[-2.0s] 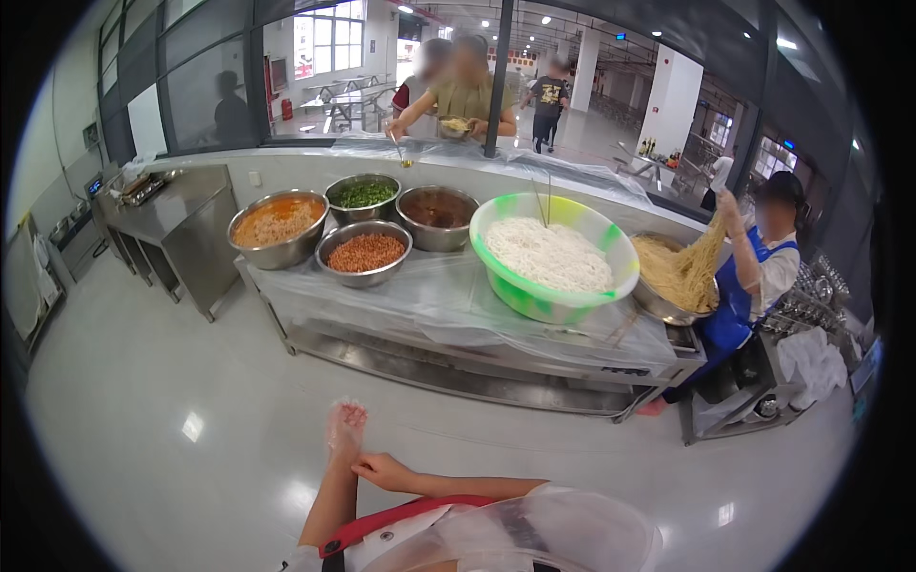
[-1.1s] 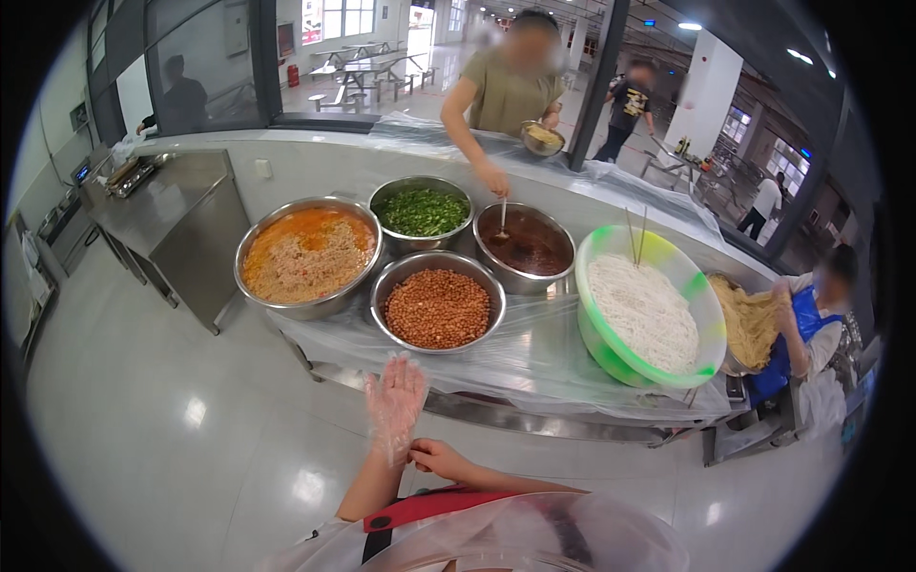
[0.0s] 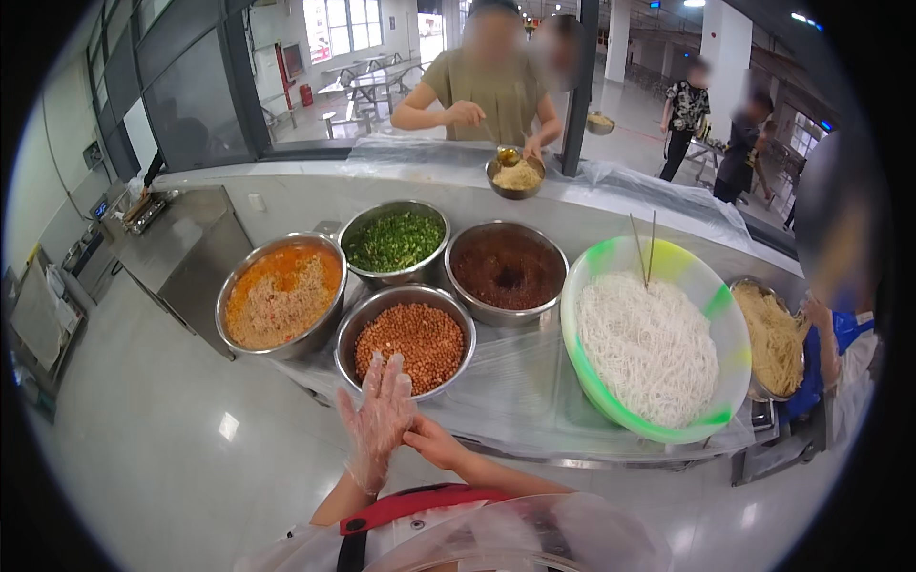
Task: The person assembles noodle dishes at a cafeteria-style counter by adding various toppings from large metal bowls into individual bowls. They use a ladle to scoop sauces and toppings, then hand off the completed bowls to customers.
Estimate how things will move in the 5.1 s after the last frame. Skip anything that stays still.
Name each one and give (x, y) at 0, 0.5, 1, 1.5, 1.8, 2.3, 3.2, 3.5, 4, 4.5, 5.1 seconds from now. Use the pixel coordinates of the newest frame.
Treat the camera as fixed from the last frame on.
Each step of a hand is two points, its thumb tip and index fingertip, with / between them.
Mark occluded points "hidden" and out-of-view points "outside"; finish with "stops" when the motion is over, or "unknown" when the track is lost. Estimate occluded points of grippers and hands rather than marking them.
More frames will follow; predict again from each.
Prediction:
left hand: (335, 388)/(375, 357) (331, 382)/(359, 362) (295, 365)/(313, 349) (287, 348)/(302, 336) (291, 347)/(307, 337) (296, 363)/(310, 353) (303, 365)/(318, 355) (304, 362)/(318, 353) (298, 359)/(312, 350) (293, 344)/(308, 337) (298, 346)/(312, 340)
right hand: (400, 435)/(387, 416) (437, 450)/(427, 444) (441, 424)/(436, 423) (422, 411)/(418, 410) (426, 416)/(422, 414) (428, 424)/(424, 424) (429, 423)/(426, 422) (428, 421)/(425, 419) (419, 418)/(415, 416) (403, 409)/(399, 407) (395, 410)/(391, 408)

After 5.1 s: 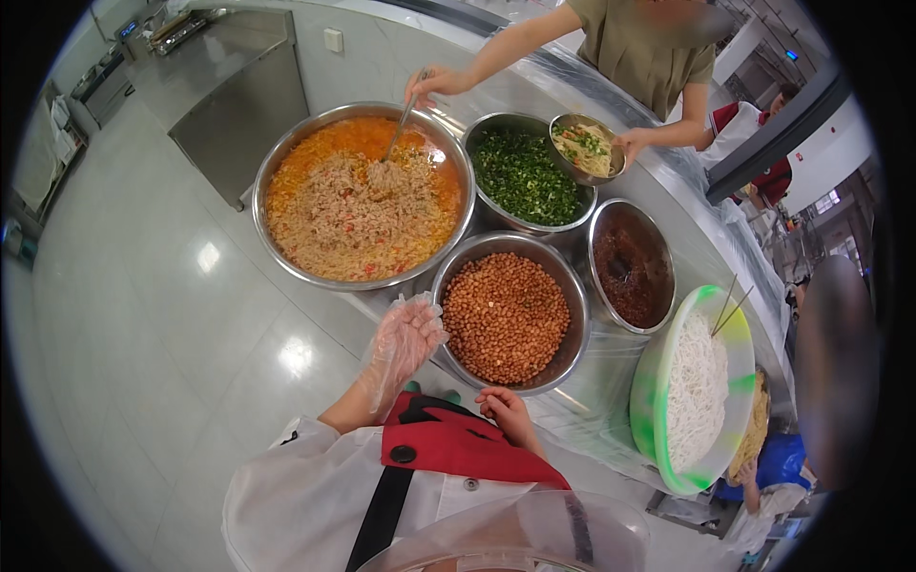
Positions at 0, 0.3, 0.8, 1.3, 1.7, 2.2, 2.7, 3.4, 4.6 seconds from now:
small metal ladle: (391, 147) (391, 147) (391, 147) (391, 147) (391, 147) (391, 147) (709, 225) (698, 251) (668, 184)
small steel bowl of noodles: (773, 222) (773, 222) (773, 222) (773, 222) (773, 222) (773, 222) (773, 222) (773, 222) (645, 118)
left hand: (400, 302)/(425, 301) (400, 299)/(428, 299) (428, 294)/(453, 295) (444, 300)/(469, 301) (453, 280)/(475, 285) (454, 263)/(466, 266) (534, 221)/(545, 229) (609, 169)/(612, 182) (522, 131)/(522, 123)
right hand: (489, 398)/(483, 392) (491, 388)/(485, 382) (518, 371)/(510, 364) (594, 314)/(588, 305) (567, 222)/(576, 210) (547, 226)/(553, 219) (646, 278)/(648, 281) (626, 264)/(626, 263) (617, 213)/(611, 213)

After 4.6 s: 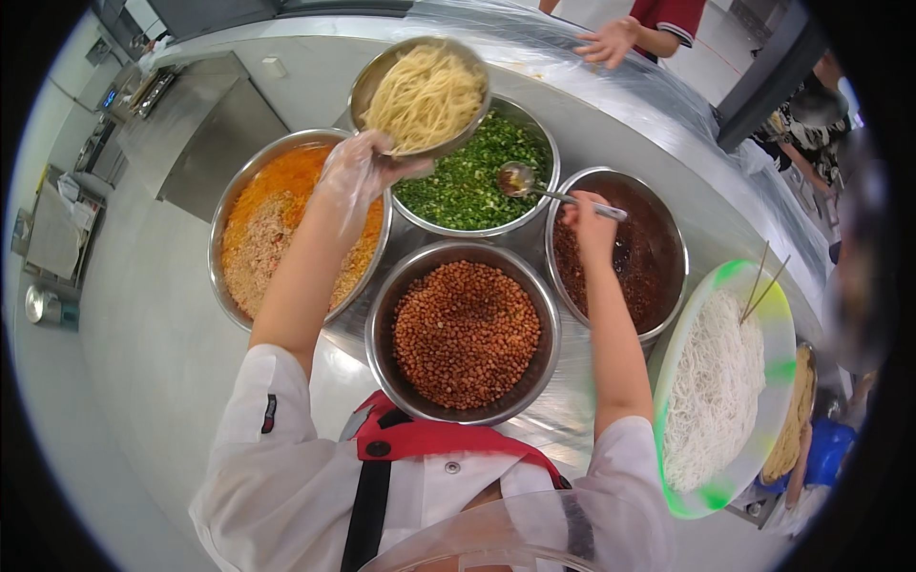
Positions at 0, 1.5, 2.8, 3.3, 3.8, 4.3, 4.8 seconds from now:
small metal ladle: (541, 190) (98, 317) (483, 377) (333, 475) (193, 278) (214, 253) (106, 282)
small steel bowl of noodles: (421, 99) (333, 233) (365, 371) (338, 381) (209, 334) (142, 304) (139, 289)
left hand: (390, 141)/(406, 123) (388, 254)/(389, 214) (366, 366)/(362, 323) (389, 348)/(365, 303) (302, 331)/(288, 294) (221, 319)/(219, 293) (245, 287)/(241, 257)
right hand: (579, 194)/(573, 194) (491, 279)/(478, 261) (527, 328)/(524, 324) (576, 321)/(566, 310) (395, 210)/(390, 204) (356, 196)/(359, 199) (303, 217)/(299, 210)

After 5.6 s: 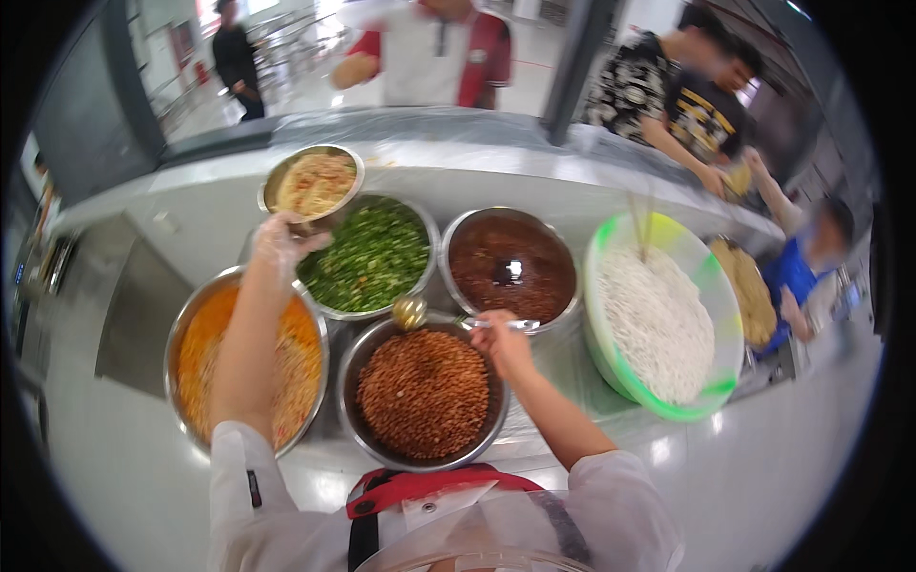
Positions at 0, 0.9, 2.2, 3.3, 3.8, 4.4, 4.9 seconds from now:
small metal ladle: (441, 317) (458, 353) (493, 282) (476, 272) (516, 250) (521, 296) (524, 293)
small steel bowl of noodles: (312, 186) (323, 142) (401, 270) (429, 274) (425, 268) (394, 199) (394, 115)
left hand: (302, 218)/(303, 218) (316, 158)/(312, 151) (377, 301)/(382, 292) (416, 304)/(406, 284) (409, 296)/(406, 281) (376, 220)/(383, 217) (350, 190)/(362, 187)
right hand: (492, 313)/(484, 316) (503, 357)/(495, 356) (505, 283)/(501, 285) (499, 313)/(493, 296) (549, 261)/(541, 259) (544, 302)/(538, 299) (542, 308)/(539, 304)

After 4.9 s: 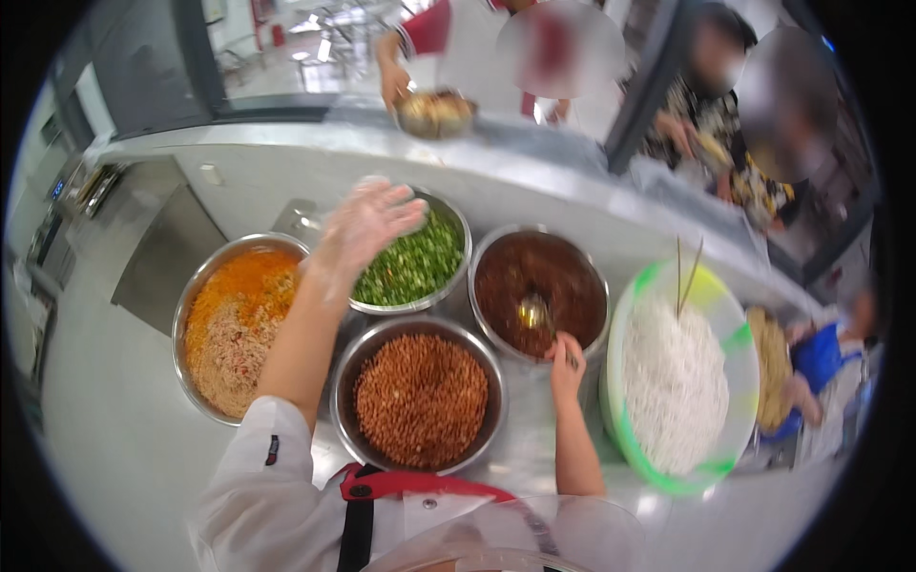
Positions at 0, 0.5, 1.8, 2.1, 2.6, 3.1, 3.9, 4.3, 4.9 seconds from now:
small metal ladle: (544, 323) (539, 307) (431, 385) (447, 381) (437, 321) (380, 284) (299, 299) (271, 303) (265, 309)
small steel bowl of noodles: (711, 150) (711, 150) (711, 150) (387, 187) (311, 233) (235, 316) (246, 328) (166, 375) (145, 388)
left hand: (375, 186)/(391, 184) (360, 317)/(370, 316) (366, 180)/(371, 193) (373, 185)/(377, 186) (302, 264)/(311, 240) (249, 352)/(248, 328) (276, 352)/(270, 327) (213, 397)/(209, 373) (193, 408)/(189, 386)
right hand: (559, 343)/(557, 337) (545, 313)/(544, 310) (443, 408)/(441, 399) (466, 386)/(463, 385) (481, 315)/(474, 317) (385, 283)/(386, 282) (340, 339)/(324, 329) (289, 300)/(286, 298) (276, 281)/(277, 286)

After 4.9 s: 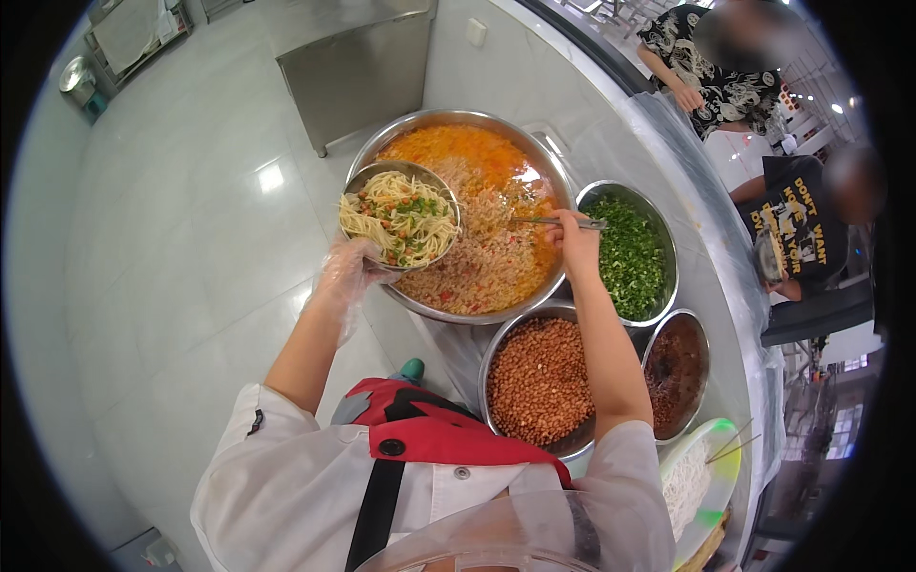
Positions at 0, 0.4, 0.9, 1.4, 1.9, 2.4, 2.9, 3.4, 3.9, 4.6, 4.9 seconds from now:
small metal ladle: (524, 219) (544, 220) (662, 316) (591, 400) (594, 400) (675, 382) (659, 377) (661, 380) (577, 385) (645, 364) (646, 338)
small steel bowl of noodles: (401, 217) (495, 212) (665, 225) (731, 172) (778, 184) (778, 184) hidden hidden hidden hidden hidden
small steel bowl of noodles: (769, 257) (769, 257) (769, 257) (769, 257) (769, 257) (680, 231) (618, 262) (559, 274) (525, 302) (541, 311) (556, 316)
left hand: (377, 251)/(378, 218) (456, 237)/(453, 204) (572, 196)/(581, 186) (659, 116)/(658, 111) (700, 144)/(674, 149) (702, 258)/(701, 251) (637, 301)/(641, 288) (559, 309)/(566, 279) (511, 330)/(515, 288) (541, 340)/(539, 293) (551, 338)/(548, 295)
right hand: (562, 210)/(554, 212) (554, 267)/(554, 248) (677, 350)/(669, 342) (607, 424)/(598, 418) (611, 432)/(603, 425) (675, 400)/(673, 395) (661, 388)/(660, 384) (678, 410)/(673, 404) (574, 408)/(576, 402) (664, 412)/(659, 402) (621, 410)/(632, 396)

